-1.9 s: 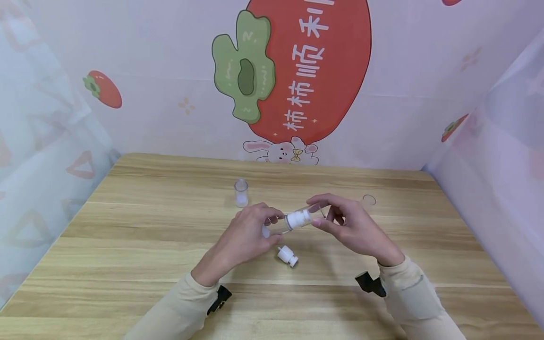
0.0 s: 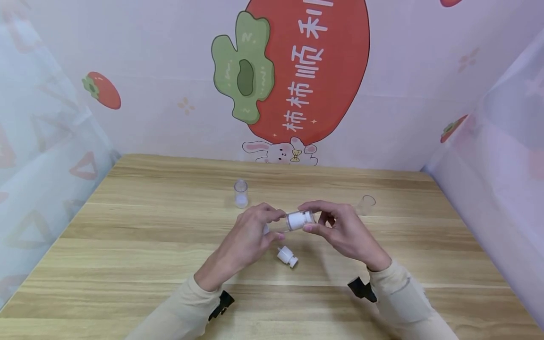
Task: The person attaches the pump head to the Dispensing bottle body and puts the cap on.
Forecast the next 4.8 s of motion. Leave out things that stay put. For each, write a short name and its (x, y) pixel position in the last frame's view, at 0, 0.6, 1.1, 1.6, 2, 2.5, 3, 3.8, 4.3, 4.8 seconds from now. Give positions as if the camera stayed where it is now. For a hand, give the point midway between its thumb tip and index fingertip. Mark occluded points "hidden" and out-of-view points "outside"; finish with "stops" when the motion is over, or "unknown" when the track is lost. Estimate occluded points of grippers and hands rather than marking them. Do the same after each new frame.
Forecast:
clear bottle with white pump: (286, 224) (284, 223) (266, 211) (235, 190) (218, 186) (204, 189) (201, 190) stops
clear plastic cap: (301, 220) (299, 220) (279, 204) (241, 175) (219, 170) (201, 176) stops
left hand: (282, 229) (280, 230) (262, 220) (234, 194) (218, 188) (203, 188) (199, 190) (190, 179) (187, 162) (210, 167)
right hand: (297, 222) (296, 218) (304, 216) (302, 218) (302, 220) (297, 231) (295, 238) stops

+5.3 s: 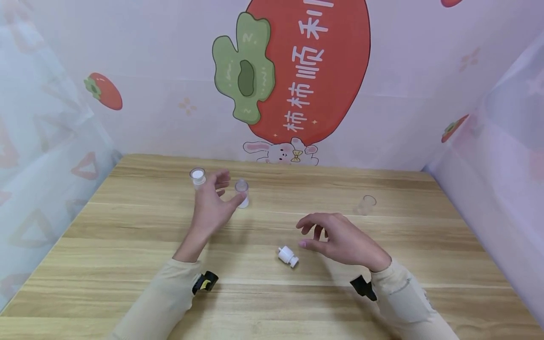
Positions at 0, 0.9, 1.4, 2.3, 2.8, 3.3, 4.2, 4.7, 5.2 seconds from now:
clear bottle body: (242, 193) (242, 193) (242, 192) (242, 188) (247, 190) (249, 195) (254, 201) (259, 204) (266, 208)
white pump head: (288, 256) (288, 256) (286, 254) (287, 248) (295, 226) (302, 219) (311, 210) (313, 206) (314, 203)
left hand: (231, 184) (238, 191) (239, 191) (243, 188) (249, 190) (252, 196) (253, 203) (258, 207) (267, 211)
right hand: (295, 240) (285, 248) (282, 254) (282, 253) (287, 231) (294, 224) (302, 215) (305, 212) (305, 207)

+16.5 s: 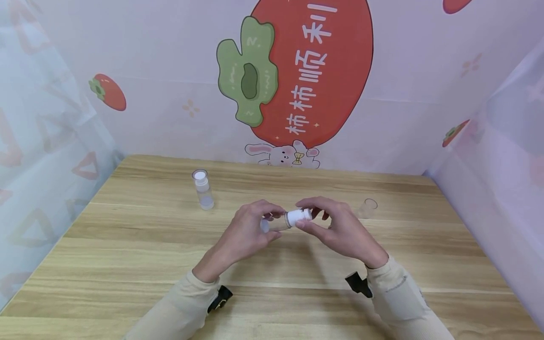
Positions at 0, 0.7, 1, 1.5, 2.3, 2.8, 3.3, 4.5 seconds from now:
right hand: (293, 219) (292, 221) (292, 220) (292, 221) (292, 222) (292, 222) (292, 223) (338, 204)

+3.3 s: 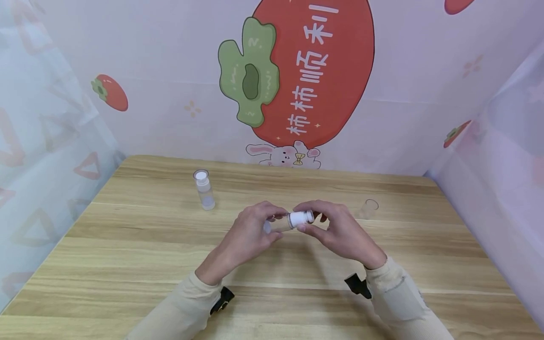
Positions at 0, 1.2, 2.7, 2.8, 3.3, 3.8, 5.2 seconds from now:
clear plastic cap: (369, 209) hidden (367, 209) (367, 209) (353, 204) (333, 208) (321, 211)
right hand: (293, 223) (339, 205) (358, 208) (357, 207) (345, 204) (328, 207) (321, 212)

